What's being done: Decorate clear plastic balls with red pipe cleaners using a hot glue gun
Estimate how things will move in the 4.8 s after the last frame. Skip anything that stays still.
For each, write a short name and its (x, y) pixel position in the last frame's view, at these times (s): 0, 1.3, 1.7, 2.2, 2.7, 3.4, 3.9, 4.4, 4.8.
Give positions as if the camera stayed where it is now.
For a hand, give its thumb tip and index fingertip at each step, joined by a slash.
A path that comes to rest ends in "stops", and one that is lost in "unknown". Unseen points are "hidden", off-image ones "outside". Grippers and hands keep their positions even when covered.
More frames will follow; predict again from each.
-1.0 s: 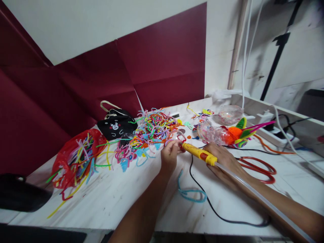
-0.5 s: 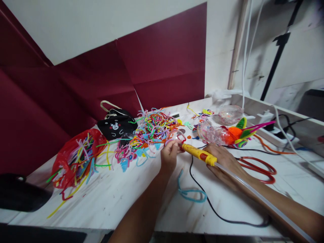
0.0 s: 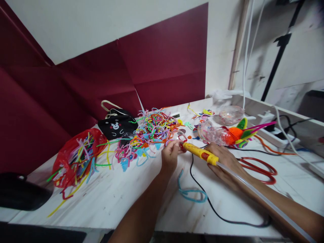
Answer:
yellow hot glue gun: (201, 154) (201, 155) (202, 154) (202, 153) (205, 148) (199, 156) (199, 157) (200, 155) (200, 155)
right hand: (206, 156)/(203, 157) (206, 157)/(203, 158) (206, 156)/(203, 157) (206, 156)/(203, 155) (206, 153)/(202, 144) (202, 159)/(196, 159) (202, 159)/(196, 159) (202, 157)/(197, 158) (202, 159)/(196, 156)

